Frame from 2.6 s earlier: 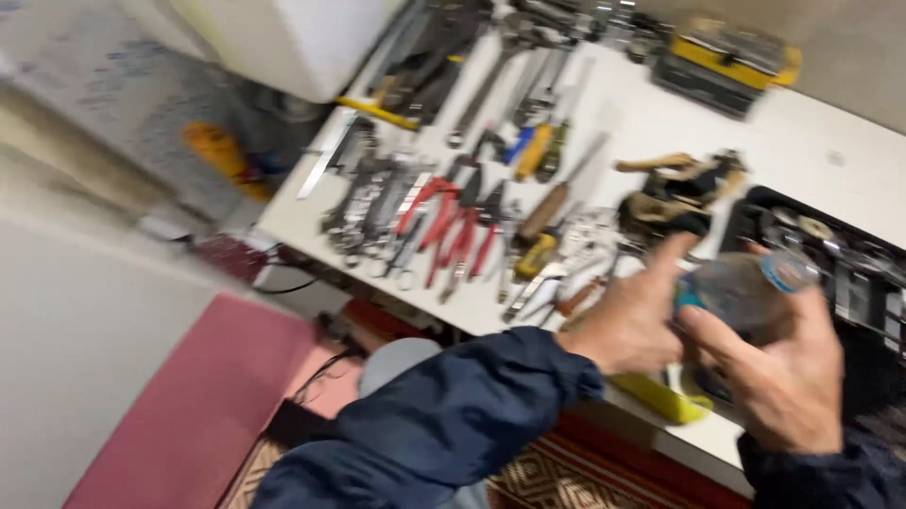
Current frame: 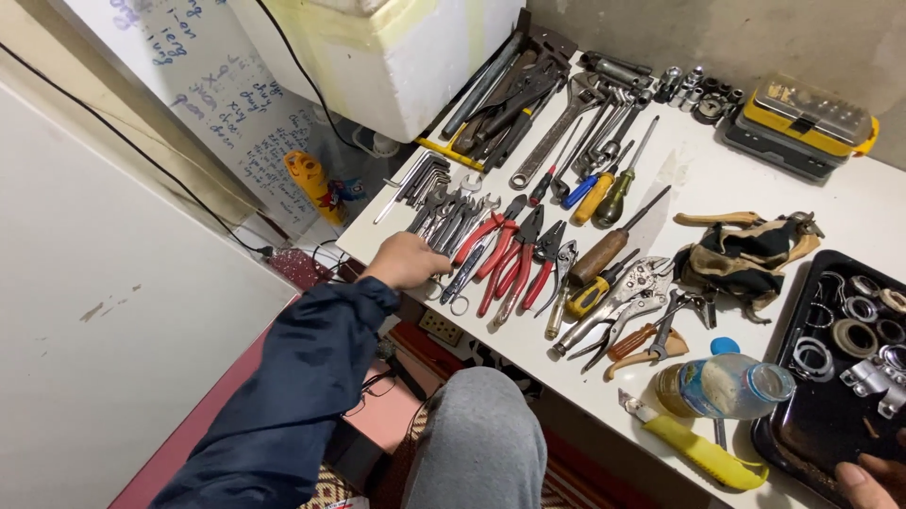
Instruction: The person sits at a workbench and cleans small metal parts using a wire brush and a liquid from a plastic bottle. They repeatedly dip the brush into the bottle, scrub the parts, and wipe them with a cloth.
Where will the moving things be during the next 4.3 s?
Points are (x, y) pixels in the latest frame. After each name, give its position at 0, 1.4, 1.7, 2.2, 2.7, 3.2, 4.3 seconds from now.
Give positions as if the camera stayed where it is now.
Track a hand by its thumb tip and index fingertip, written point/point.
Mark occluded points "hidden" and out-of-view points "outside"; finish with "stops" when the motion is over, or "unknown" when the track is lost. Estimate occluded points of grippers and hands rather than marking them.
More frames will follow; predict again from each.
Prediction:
clear plastic bottle with blue label: (719, 387) (660, 389) (665, 388) (678, 393) (688, 397) (710, 419) (731, 429)
long thin metal rod: hidden outside outside outside outside (847, 471) (852, 475)
left hand: (447, 268)/(433, 269) (710, 446)/(696, 349) (703, 434)/(707, 364) (698, 425)/(720, 364) (709, 430)/(727, 367) (690, 427)/(754, 382) (699, 431)/(762, 387)
right hand: (848, 481)/(894, 441) outside outside outside outside (829, 478)/(831, 459) (858, 493)/(847, 465)

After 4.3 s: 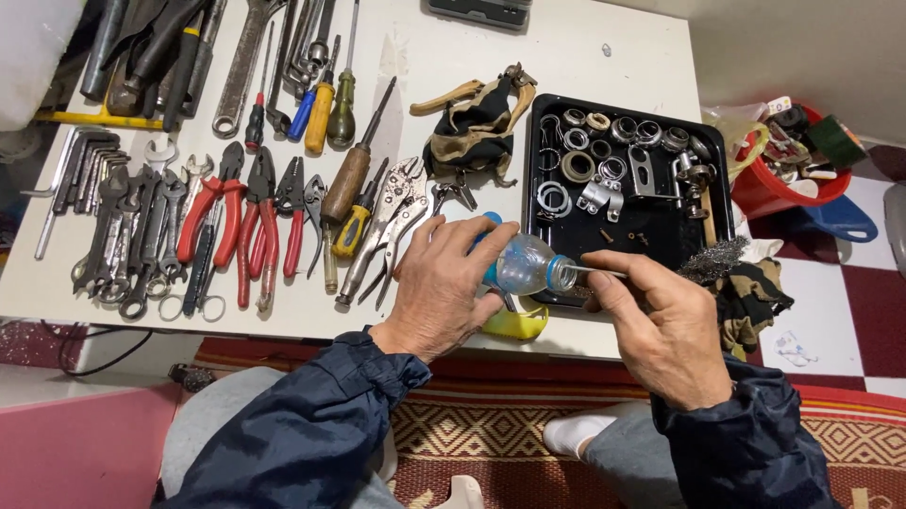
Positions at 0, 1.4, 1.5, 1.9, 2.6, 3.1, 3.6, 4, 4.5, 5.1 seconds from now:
clear plastic bottle with blue label: (525, 266) (516, 252) (514, 251) (507, 243) (500, 247) (489, 239) stops
long thin metal rod: (592, 270) (643, 252) (651, 251) (661, 246) (649, 242) (649, 242) (629, 239) (615, 228) stops
left hand: (487, 291)/(515, 226) (497, 289)/(497, 219) (498, 289)/(498, 220) (501, 281)/(491, 215) (518, 297)/(470, 198) (629, 330)/(629, 306) (612, 248)/(610, 237) (600, 235)/(598, 234) (589, 225)/(589, 226) (581, 229)/(579, 225)
right hand: (598, 284)/(587, 263) (705, 277)/(709, 252) (728, 276)/(738, 250) (775, 269)/(785, 252) (773, 259)/(768, 246) (765, 258)/(758, 252) (744, 251)/(735, 244) (729, 236)/(720, 235) (734, 240)/(726, 235) (740, 240)/(731, 236)

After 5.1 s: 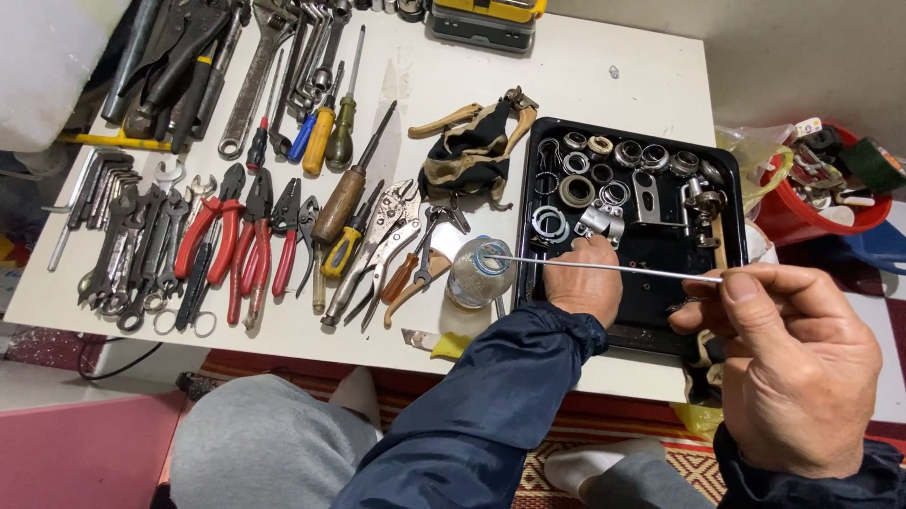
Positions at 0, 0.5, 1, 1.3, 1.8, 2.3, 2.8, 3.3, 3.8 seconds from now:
long thin metal rod: (617, 269) (619, 268) (643, 256) (657, 262) (641, 269) stops
small rusty screw: hidden (654, 382) (476, 254) (475, 244) (486, 252) stops
left hand: (594, 261)/(592, 257) (648, 389)/(630, 380) (469, 285)/(469, 253) (473, 273)/(468, 249) (490, 275)/(481, 254) (487, 274)/(478, 257) stops
right hand: (746, 287)/(738, 281) (749, 286)/(740, 281) (781, 281)/(781, 270) (826, 290)/(821, 270) (797, 288)/(792, 272) (799, 286)/(796, 271) (798, 287)/(798, 271) (805, 287)/(803, 268) (798, 289)/(795, 272)

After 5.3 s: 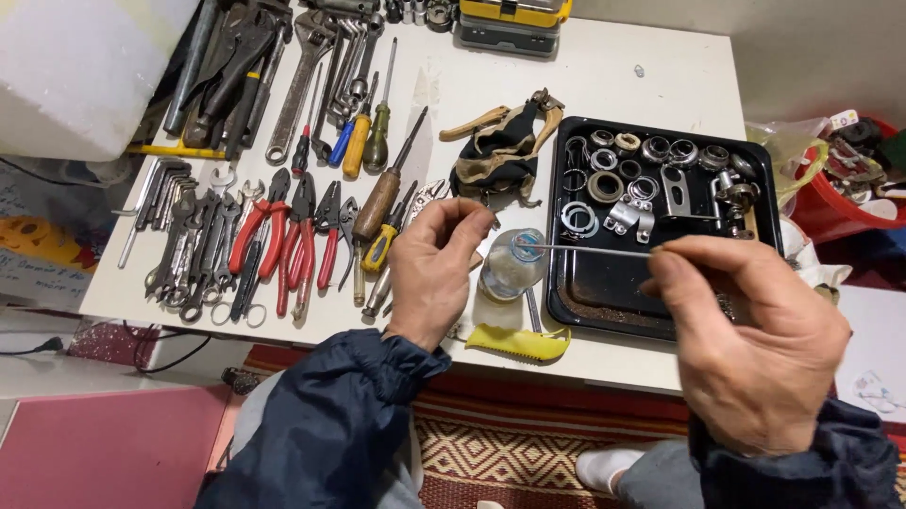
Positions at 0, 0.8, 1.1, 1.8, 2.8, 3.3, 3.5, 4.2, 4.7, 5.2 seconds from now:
clear plastic bottle with blue label: (511, 264) (559, 283) (543, 287) (521, 263) stops
long thin metal rod: (602, 250) (590, 282) (610, 297) (576, 244) (667, 237) (792, 268) (821, 293) (828, 314) (827, 319) (834, 321)
small rusty screw: (494, 222) hidden hidden hidden (502, 229) (622, 288) (644, 285) (668, 290) stops
left hand: (485, 222)/(487, 215) (569, 238)/(565, 235) (599, 255)/(590, 246) (507, 211)/(512, 211) (489, 208)/(489, 205) (601, 293)/(618, 301) (621, 284)/(641, 294) (646, 288)/(655, 299) (648, 289)/(660, 302) (651, 294)/(662, 299)
right hand: (660, 270)/(669, 249) (603, 279)/(605, 282) (623, 297)/(624, 296) (622, 252)/(640, 241) (805, 229)/(809, 229) outside outside outside outside outside

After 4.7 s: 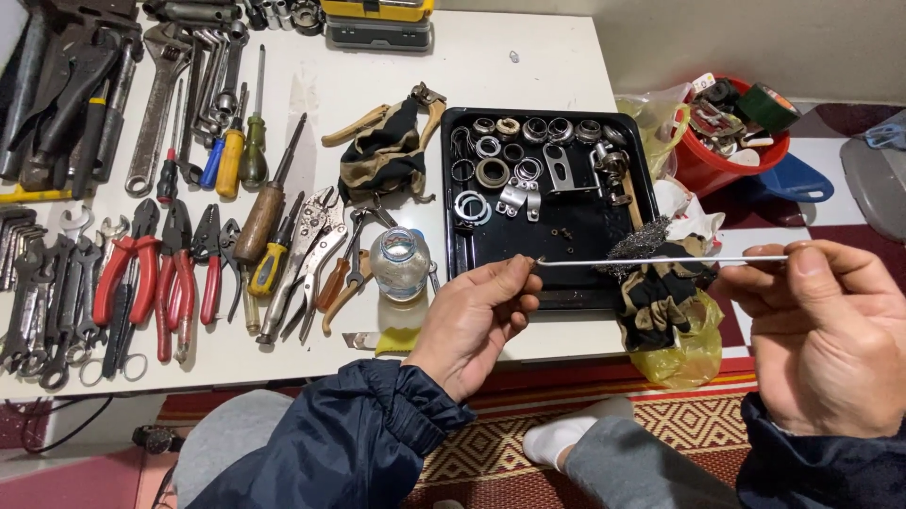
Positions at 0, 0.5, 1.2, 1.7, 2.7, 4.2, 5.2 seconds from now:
long thin metal rod: (668, 260) (674, 260) (671, 266) (678, 261) (672, 261) (659, 259) (670, 238)
right hand: (810, 256)/(806, 251) (824, 259)/(824, 252) (816, 259)/(813, 256) (827, 257)/(827, 250) (814, 252)/(813, 248) (789, 250)/(786, 245) (801, 241)/(793, 241)

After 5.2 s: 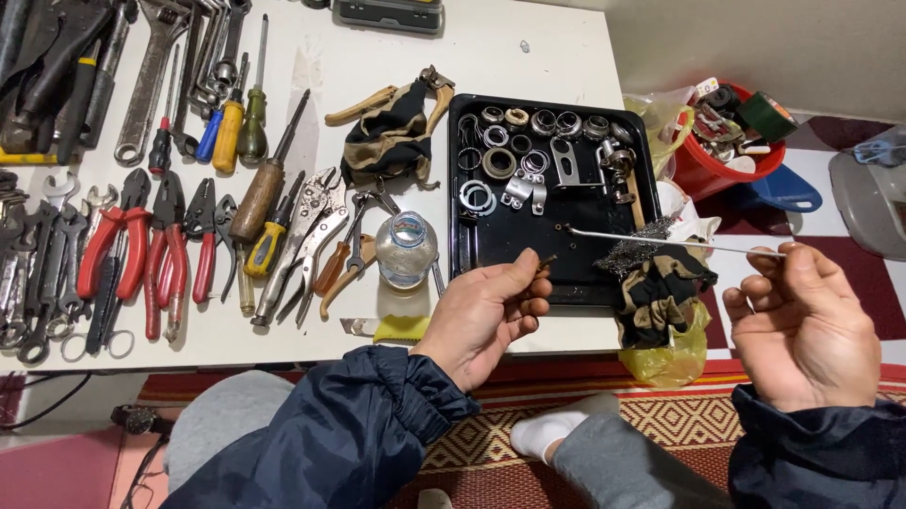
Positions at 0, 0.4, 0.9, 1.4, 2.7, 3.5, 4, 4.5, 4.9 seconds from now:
long thin metal rod: (677, 243) (653, 240) (624, 248) (603, 259) stops
small rusty screw: (546, 262) (554, 270) (559, 284) (561, 290) (572, 308) (577, 308) (576, 308) (579, 307) (582, 315)
left hand: (527, 255)/(541, 278) (534, 267)/(546, 284) (548, 280)/(547, 285) (550, 288)/(548, 284) (570, 311)/(559, 301) (568, 314)/(557, 292) (577, 321)/(569, 287) (573, 317)/(570, 296) (575, 314)/(572, 300)
right hand: (807, 254)/(799, 253) (746, 266)/(748, 257) (638, 303)/(638, 297) (603, 311)/(598, 306) (578, 316)/(569, 311) (586, 318)/(584, 304) (586, 313)/(575, 307) (584, 317)/(580, 303) (581, 324)/(580, 314)

